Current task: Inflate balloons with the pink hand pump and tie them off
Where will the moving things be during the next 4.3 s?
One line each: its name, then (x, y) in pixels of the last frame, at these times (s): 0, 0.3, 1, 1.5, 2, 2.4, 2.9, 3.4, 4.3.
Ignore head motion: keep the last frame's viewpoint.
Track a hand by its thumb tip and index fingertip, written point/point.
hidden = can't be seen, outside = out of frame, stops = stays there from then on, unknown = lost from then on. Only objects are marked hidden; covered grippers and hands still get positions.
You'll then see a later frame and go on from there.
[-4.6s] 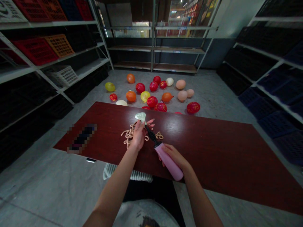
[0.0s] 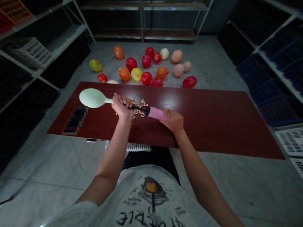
pink hand pump: (156, 113) (155, 113) (162, 112) (155, 115) (159, 112) (160, 112) (154, 115) stops
pale green balloon: (93, 98) (66, 94) (115, 99) (86, 101) (64, 89) (94, 84) (97, 102) (61, 99) (100, 98)
left hand: (116, 92)/(120, 103) (94, 86)/(100, 99) (134, 92)/(141, 104) (110, 93)/(116, 105) (84, 82)/(103, 98) (119, 83)/(126, 97) (116, 97)/(120, 107) (78, 87)/(97, 103) (118, 91)/(125, 104)

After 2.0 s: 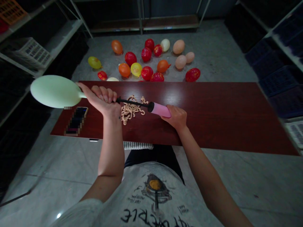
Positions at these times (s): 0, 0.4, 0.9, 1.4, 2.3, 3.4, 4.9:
pink hand pump: (160, 110) (161, 109) (155, 113) (157, 110) (155, 111) (162, 108) (149, 111)
pale green balloon: (56, 91) (89, 84) (94, 103) (55, 102) (97, 98) (98, 80) (73, 87)
left hand: (77, 83)/(99, 98) (115, 81)/(123, 96) (115, 96)/(119, 107) (72, 88)/(94, 103) (116, 90)/(124, 102) (128, 82)/(135, 96) (93, 81)/(101, 93)
right hand: (161, 114)/(166, 107) (162, 114)/(167, 107) (158, 117)/(163, 109) (159, 115)/(164, 108) (158, 115)/(163, 108) (160, 114)/(166, 106) (152, 118)/(153, 106)

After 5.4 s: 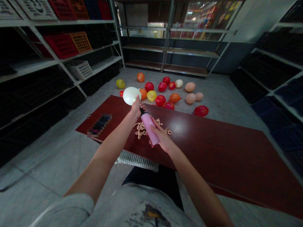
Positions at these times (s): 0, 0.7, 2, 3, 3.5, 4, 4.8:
pink hand pump: (150, 127) (155, 133) (156, 123) (158, 117) (166, 122) (171, 123) (166, 125)
pale green balloon: (132, 96) (120, 87) (123, 90) (124, 97) (117, 96) (109, 94) (131, 101)
left hand: (138, 93)/(139, 102) (131, 90)/(127, 93) (136, 94)/(135, 98) (141, 100)/(142, 106) (133, 98)/(132, 101) (129, 95)/(131, 102) (146, 105)/(145, 112)
right hand: (149, 125)/(152, 117) (158, 132)/(155, 123) (153, 128)/(157, 121) (156, 119)/(159, 114) (165, 124)/(166, 119) (167, 126)/(171, 119) (163, 127)/(166, 122)

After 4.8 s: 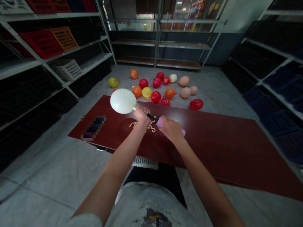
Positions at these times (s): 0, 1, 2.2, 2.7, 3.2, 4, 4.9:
pale green balloon: (124, 101) (103, 100) (98, 102) (110, 96) (113, 103) (96, 91) (110, 103)
left hand: (140, 103)/(140, 111) (127, 99)/(132, 110) (117, 100)/(119, 107) (133, 99)/(138, 111) (131, 101)/(133, 109) (122, 95)/(126, 105) (130, 102)/(131, 109)
right hand: (159, 125)/(162, 120) (159, 126)/(163, 119) (162, 128)/(165, 120) (153, 125)/(160, 118) (155, 126)/(161, 119) (161, 126)/(167, 119) (156, 126)/(161, 118)

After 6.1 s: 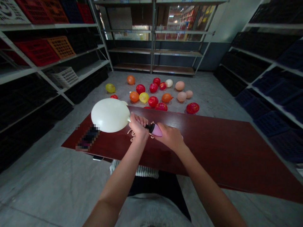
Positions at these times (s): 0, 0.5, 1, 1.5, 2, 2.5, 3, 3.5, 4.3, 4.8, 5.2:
pink hand pump: (157, 130) (161, 131) (164, 132) (158, 131) (160, 132) (164, 134) (161, 133) (161, 133) (168, 136) (168, 135) (162, 135)
pale green balloon: (111, 115) (98, 111) (90, 105) (111, 112) (107, 113) (96, 108) (115, 100) (108, 113) (90, 94) (129, 117) (114, 119)
left hand: (133, 111)/(138, 123) (121, 110)/(122, 118) (116, 105)/(120, 116) (132, 110)/(138, 124) (127, 113)/(128, 122) (117, 108)/(120, 118) (138, 109)/(142, 123) (130, 111)/(133, 121) (122, 108)/(127, 121) (148, 117)/(152, 128) (136, 118)/(138, 128)
right hand: (153, 135)/(156, 125) (158, 135)/(161, 125) (158, 137)/(163, 130) (153, 136)/(156, 125) (156, 136)/(160, 127) (159, 139)/(163, 131) (154, 138)/(159, 131) (155, 136)/(162, 129) (164, 136)/(166, 130) (164, 136)/(166, 129) (161, 139)/(162, 130)

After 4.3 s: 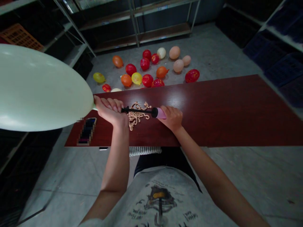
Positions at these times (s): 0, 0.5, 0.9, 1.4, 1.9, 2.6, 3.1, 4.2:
pink hand pump: (161, 113) (162, 112) (156, 114) (156, 114) (164, 111) (153, 117) (146, 119) (150, 125)
pale green balloon: (40, 88) (110, 104) (95, 110) (53, 110) (77, 84) (92, 115) (42, 94) (115, 92)
left hand: (97, 96)/(108, 109) (134, 98)/(141, 109) (122, 104)/(127, 113) (87, 98)/(98, 109) (126, 91)/(136, 105) (116, 106)/(120, 115) (76, 89)/(91, 103) (130, 89)/(130, 98)
right hand: (159, 115)/(160, 108) (159, 114)/(160, 107) (157, 118)/(157, 108) (156, 116)/(157, 108) (160, 113)/(162, 106) (157, 121)/(155, 111) (147, 125)/(148, 114) (145, 118)/(142, 122)

